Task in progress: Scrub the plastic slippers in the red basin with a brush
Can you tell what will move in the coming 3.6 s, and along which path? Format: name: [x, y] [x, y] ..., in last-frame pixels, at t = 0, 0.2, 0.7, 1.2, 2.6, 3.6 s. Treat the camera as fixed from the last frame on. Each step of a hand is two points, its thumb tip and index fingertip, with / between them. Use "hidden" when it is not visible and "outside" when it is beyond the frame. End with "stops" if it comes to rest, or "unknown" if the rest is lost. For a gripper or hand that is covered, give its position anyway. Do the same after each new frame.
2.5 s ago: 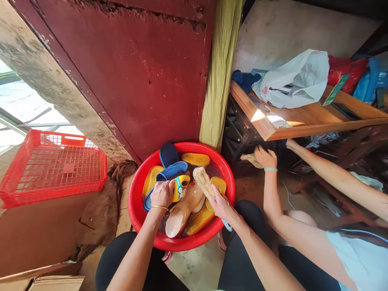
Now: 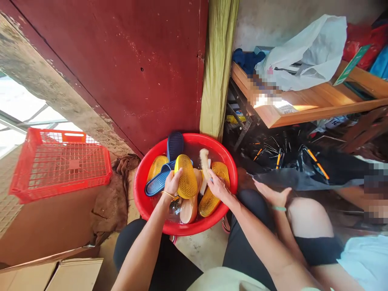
wooden scrub brush: [206, 166] [192, 168] [201, 170] [200, 175] [215, 174] [216, 199]
yellow cartoon child's slipper: [186, 176] [183, 178] [176, 175] [184, 175] [188, 176] [188, 176]
left hand: [183, 170]/[181, 175] [181, 171]/[182, 174] [172, 171]/[163, 164] [185, 177]/[180, 168] [209, 171]/[201, 161] [211, 175]/[204, 166]
right hand: [208, 181]/[205, 170] [204, 184]/[198, 174] [208, 188]/[204, 177] [208, 191]/[204, 179] [217, 185]/[216, 175] [212, 191]/[209, 184]

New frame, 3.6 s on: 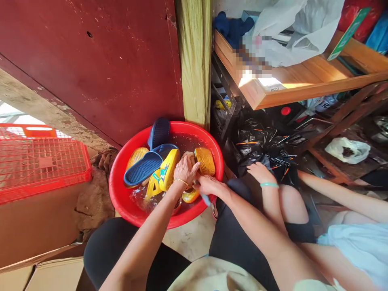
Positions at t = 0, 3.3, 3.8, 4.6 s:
wooden scrub brush: [201, 191] [194, 154] [200, 152] [171, 156]
right hand: [197, 182]/[195, 175] [209, 164]/[205, 153] [206, 165]/[203, 154] [186, 170]/[180, 157]

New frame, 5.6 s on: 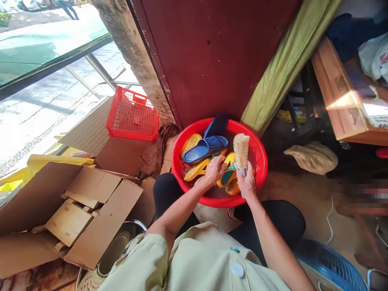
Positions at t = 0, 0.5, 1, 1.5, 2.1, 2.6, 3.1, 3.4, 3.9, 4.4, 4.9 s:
wooden scrub brush: [241, 154] [217, 156] [218, 167] [235, 157] [224, 162] [224, 163] [225, 162] [225, 163] [229, 164] [216, 158] hidden
yellow cartoon child's slipper: [227, 171] [235, 164] stops
beige plastic slipper: hidden hidden hidden [208, 148] [208, 148] [209, 147] [208, 149] [210, 149] [205, 146] [207, 159] [204, 158]
blue plastic slipper: [204, 150] [204, 156] [209, 151] [224, 146] stops
left hand: [225, 163]/[225, 157] [207, 163]/[199, 155] [208, 160]/[205, 153] [212, 172]/[209, 160] [201, 158]/[200, 157] [201, 162]/[200, 152] [207, 160]/[202, 149] [211, 160]/[204, 147] [200, 141]/[204, 151] [198, 156]/[207, 162] [196, 155]/[207, 162]
right hand: [238, 170]/[247, 161] [222, 172]/[224, 159] [226, 180]/[220, 169] [235, 175]/[238, 161] [229, 175]/[230, 166] [228, 177]/[231, 168] [228, 177]/[232, 168] [230, 180]/[234, 170] [231, 177]/[236, 170] [219, 174]/[219, 161] unknown

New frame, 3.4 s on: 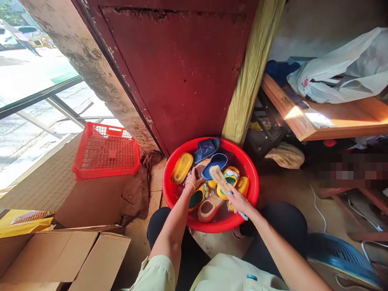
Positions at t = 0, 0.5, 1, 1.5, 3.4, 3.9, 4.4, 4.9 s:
wooden scrub brush: [219, 179] [224, 179] [210, 176] hidden [238, 172] [212, 182] [222, 185] [218, 179]
yellow cartoon child's slipper: [198, 196] [198, 196] hidden hidden hidden [206, 188] stops
beige plastic slipper: [201, 169] [198, 167] [203, 180] [200, 180] [194, 179] stops
left hand: [204, 179]/[195, 168] [191, 163]/[197, 172] [192, 179]/[203, 182] [190, 178]/[202, 183] unknown
right hand: [229, 195]/[230, 184] [230, 192]/[231, 183] [218, 193]/[214, 179] unknown

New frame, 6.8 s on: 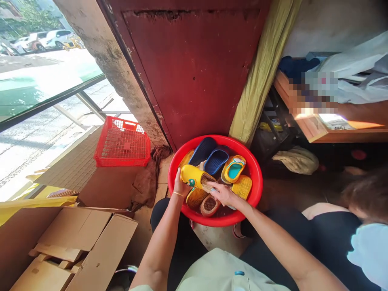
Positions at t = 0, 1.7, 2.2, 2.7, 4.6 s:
wooden scrub brush: [209, 187] [210, 188] [224, 185] [209, 177] [237, 176]
yellow cartoon child's slipper: [196, 178] hidden [201, 165] [197, 171] hidden
right hand: [212, 193]/[206, 184] [216, 198]/[211, 189] [237, 200]/[231, 188] [218, 190]/[216, 178] [240, 187]/[241, 181]

